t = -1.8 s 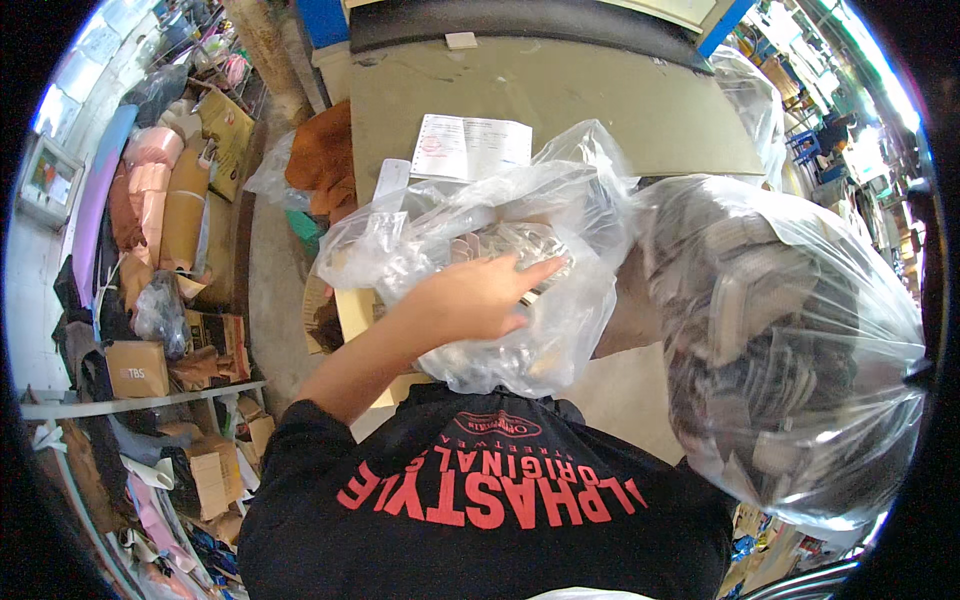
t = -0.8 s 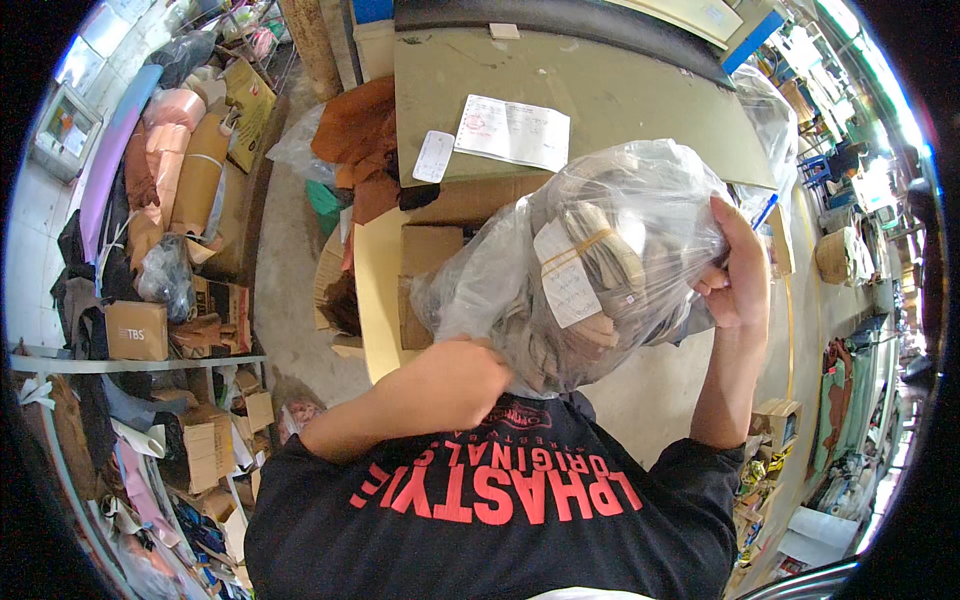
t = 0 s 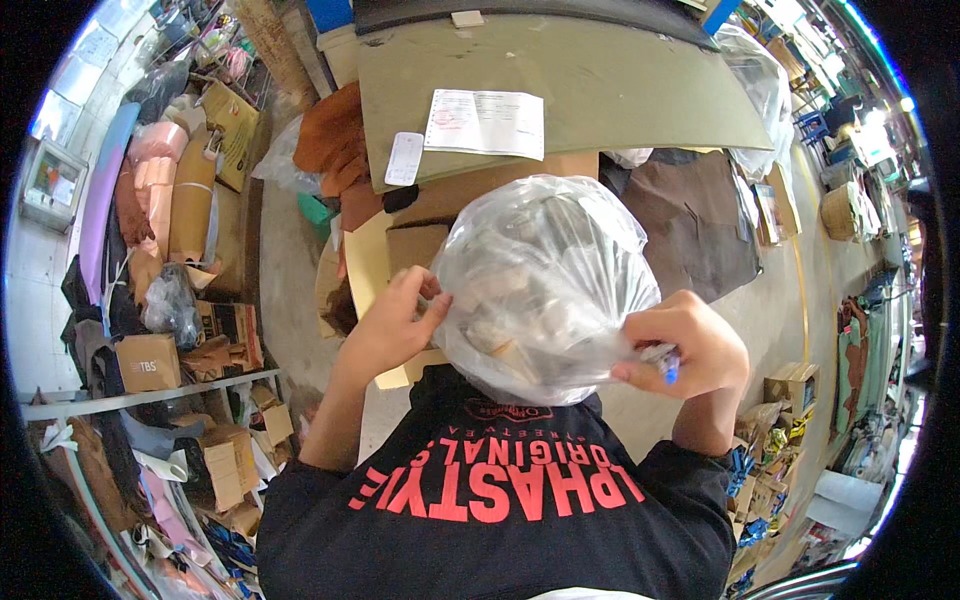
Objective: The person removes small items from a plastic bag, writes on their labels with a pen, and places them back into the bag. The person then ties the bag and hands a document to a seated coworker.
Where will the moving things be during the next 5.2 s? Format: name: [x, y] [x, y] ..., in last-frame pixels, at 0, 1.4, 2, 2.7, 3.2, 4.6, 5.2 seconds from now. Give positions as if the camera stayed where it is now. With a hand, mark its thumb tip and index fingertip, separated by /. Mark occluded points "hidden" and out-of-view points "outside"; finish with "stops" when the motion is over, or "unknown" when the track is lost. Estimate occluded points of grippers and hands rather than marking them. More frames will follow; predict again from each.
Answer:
large clear outer plastic bag: [543, 292] [508, 271] [554, 240] [551, 254] [544, 267] [569, 296] [542, 284]
blue ballpoint pen: [669, 367] [751, 253] [772, 249] [601, 305] [614, 250] [576, 249] [554, 247]
left hand: [443, 307]/[441, 294] [254, 267]/[278, 237] [343, 178]/[388, 178] [597, 321]/[592, 278] [585, 265]/[593, 242] [563, 247]/[539, 175] [540, 225]/[532, 224]
right hand: [615, 369]/[643, 354] [724, 246]/[714, 250] [737, 242]/[745, 246] [610, 303]/[602, 277] [588, 274]/[591, 228] [576, 268]/[567, 256] [571, 249]/[572, 228]

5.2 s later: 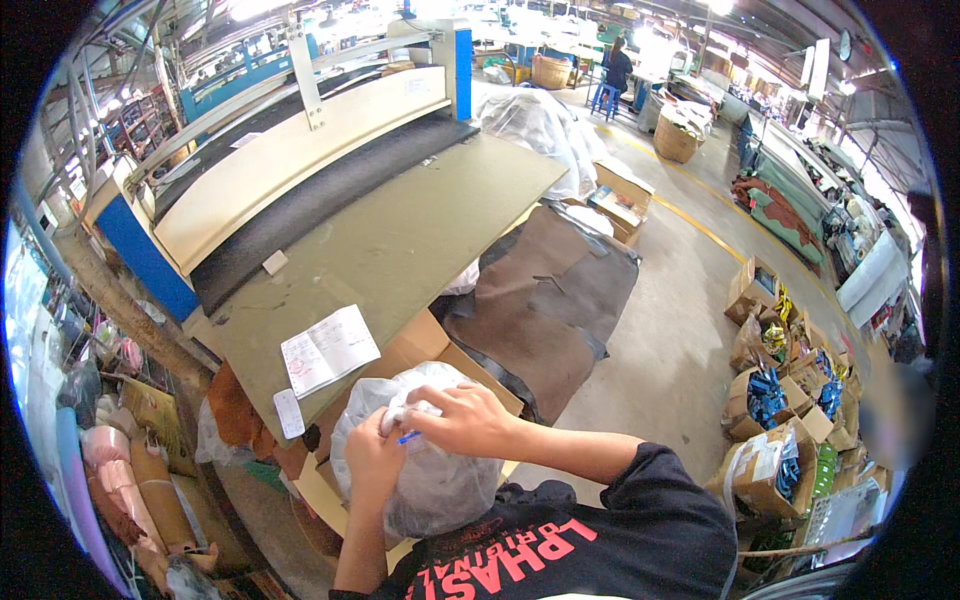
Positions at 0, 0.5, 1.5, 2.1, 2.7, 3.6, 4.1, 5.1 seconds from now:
large clear outer plastic bag: [425, 462] [424, 460] [436, 473] [442, 454] [442, 452] [442, 456] [440, 445] [443, 465]
blue ballpoint pen: [408, 436] [421, 434] [439, 444] [494, 443] [436, 457] [423, 426] [424, 437] [427, 439]
left hand: [399, 421]/[395, 423] [387, 415]/[380, 418] [378, 422]/[372, 425] [370, 435]/[370, 438] [427, 454]/[425, 452] [414, 447]/[393, 437] [452, 495]/[426, 462] [415, 450]/[412, 441]
right hand: [423, 428]/[410, 416] [428, 429]/[432, 413] [424, 447]/[437, 439] [476, 440]/[500, 437] [423, 468]/[418, 451] [412, 440]/[412, 438] [424, 470]/[418, 455] [431, 461]/[417, 456]

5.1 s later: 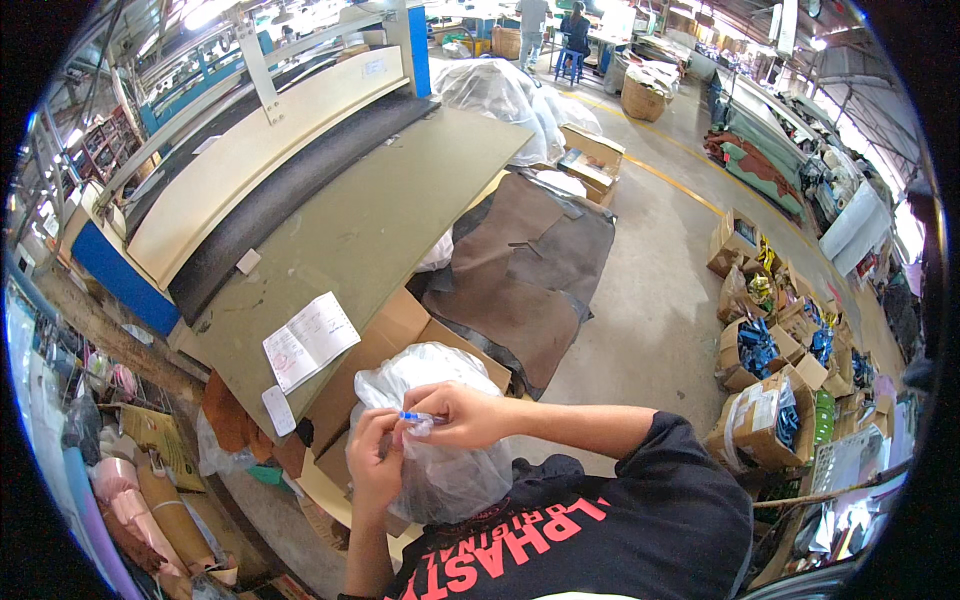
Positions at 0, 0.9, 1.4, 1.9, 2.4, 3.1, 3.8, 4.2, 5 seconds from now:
printed paper document with red stamp: [310, 342] [310, 342] [310, 342] [310, 342] [310, 342] [306, 341] [594, 450] outside hidden
small white label card: [279, 411] [279, 411] [279, 411] [279, 411] [279, 411] [286, 413] [429, 493] outside outside
blue ballpoint pen: [413, 417] [416, 437] [409, 445] [412, 459] [457, 444] [346, 350] [623, 500] outside outside
left hand: [404, 430]/[400, 421] [415, 438]/[398, 429] [400, 413]/[394, 404] [386, 397]/[394, 404] [361, 392]/[366, 404] [295, 418]/[279, 421] [421, 484]/[442, 455] [679, 598]/outside outside
right hand: [419, 439]/[404, 436] [441, 435]/[416, 420] [429, 434]/[405, 422] [433, 445]/[417, 435] [457, 437]/[436, 429] [363, 342]/[346, 335] [616, 487]/[632, 480] outside outside

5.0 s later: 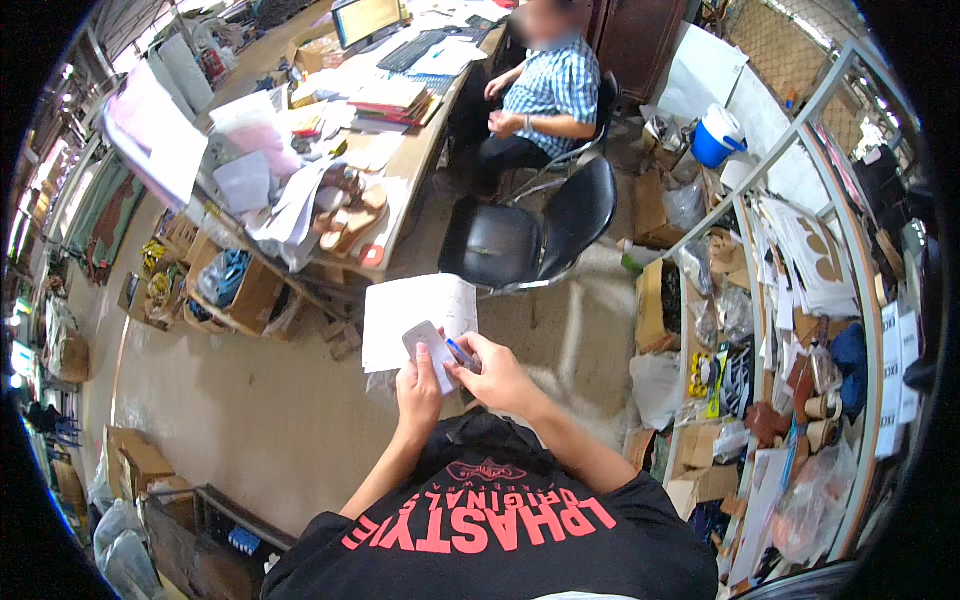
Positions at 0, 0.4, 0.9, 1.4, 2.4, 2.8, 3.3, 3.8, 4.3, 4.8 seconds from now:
printed paper document with red stamp: [420, 312] [405, 227] [420, 184] [407, 165] [408, 149] [410, 152] [403, 155] [397, 163] [389, 171] [392, 159]
small white label card: [429, 354] [506, 166] [491, 131] outside outside outside outside outside outside hidden
blue ballpoint pen: [461, 355] [527, 190] [511, 148] [538, 52] outside outside outside outside outside [449, 171]
left hand: [419, 346]/[437, 334] [414, 258]/[411, 242] [433, 212]/[427, 201] [425, 191]/[419, 180] [421, 178]/[423, 166] [423, 182]/[425, 171] [416, 184]/[417, 172] [409, 193]/[408, 181] [399, 200]/[398, 189] [401, 191]/[399, 181]
right hand: [449, 365]/[454, 351] [514, 180]/[514, 180] [500, 141]/[497, 141] [552, 30]/[544, 29] outside outside outside outside outside [430, 170]/[432, 180]

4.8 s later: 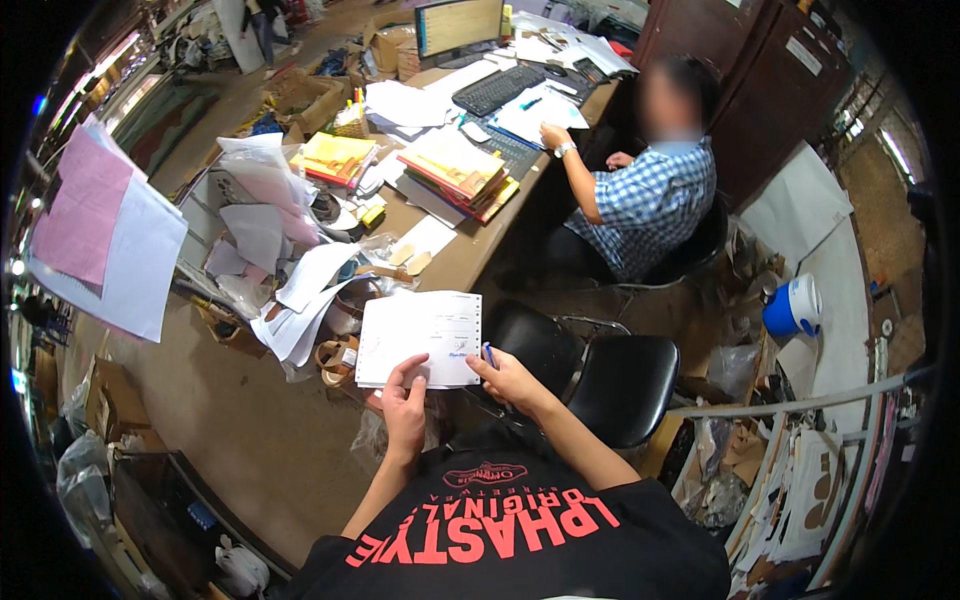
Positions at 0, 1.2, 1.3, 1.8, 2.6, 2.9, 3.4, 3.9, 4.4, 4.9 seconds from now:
printed paper document with red stamp: [420, 339] [533, 389] [538, 394] [512, 388] [494, 357] [490, 343] [481, 333] [464, 340] [459, 332] [445, 336]
blue ballpoint pen: [490, 360] [556, 392] [560, 398] [535, 388] [516, 363] [506, 354] [496, 345] [528, 332] [538, 322] [527, 326]
left hand: [423, 378]/[424, 359] [603, 482]/[593, 470] [600, 504]/[579, 495] [250, 469]/[274, 498] [439, 452]/[441, 443] [444, 442]/[445, 433] [442, 430]/[436, 429] [408, 346]/[436, 347] [410, 334]/[416, 314] [395, 338]/[398, 320]
right hand: [467, 360]/[467, 358] [542, 399]/[552, 395] [545, 400]/[555, 395] [519, 395]/[526, 391] [499, 369]/[506, 363] [490, 359]/[498, 358] [481, 350]/[484, 348] [500, 344]/[478, 331] [510, 332]/[491, 318] [496, 335]/[482, 324]

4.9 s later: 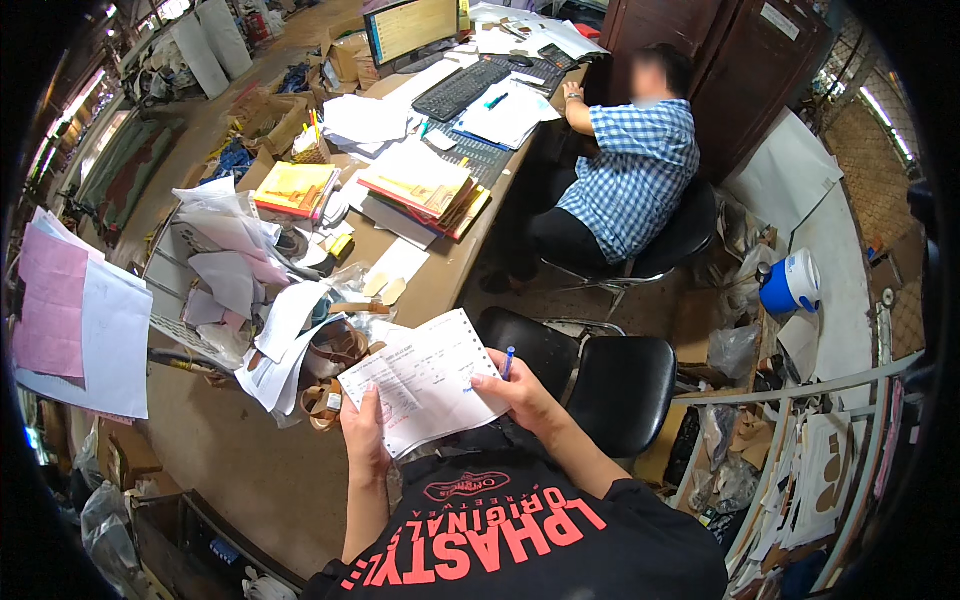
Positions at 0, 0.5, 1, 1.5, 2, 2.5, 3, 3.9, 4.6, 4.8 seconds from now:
printed paper document with red stamp: [423, 381] [414, 390] [420, 388] [424, 382] [423, 387] [405, 400] [414, 390] [426, 388] [430, 390] [434, 390]
blue ballpoint pen: [507, 364] [490, 379] [495, 366] [503, 358] [497, 361] [526, 402] [547, 425] [605, 477] [605, 482] [603, 485]
left hand: [372, 386]/[374, 366] [363, 388]/[366, 370] [361, 390]/[366, 372] [356, 379]/[369, 375] [357, 376]/[367, 376] [368, 375]/[378, 375] [371, 371]/[381, 370] [385, 366]/[396, 365] stops
right hand: [473, 380]/[459, 365] [458, 396]/[441, 377] [466, 378]/[461, 368] [474, 367]/[467, 361] [477, 367]/[474, 371] [521, 411]/[526, 417] [533, 425]/[537, 429] [584, 469]/[579, 465] [579, 482]/[568, 482] [573, 478]/[563, 478]

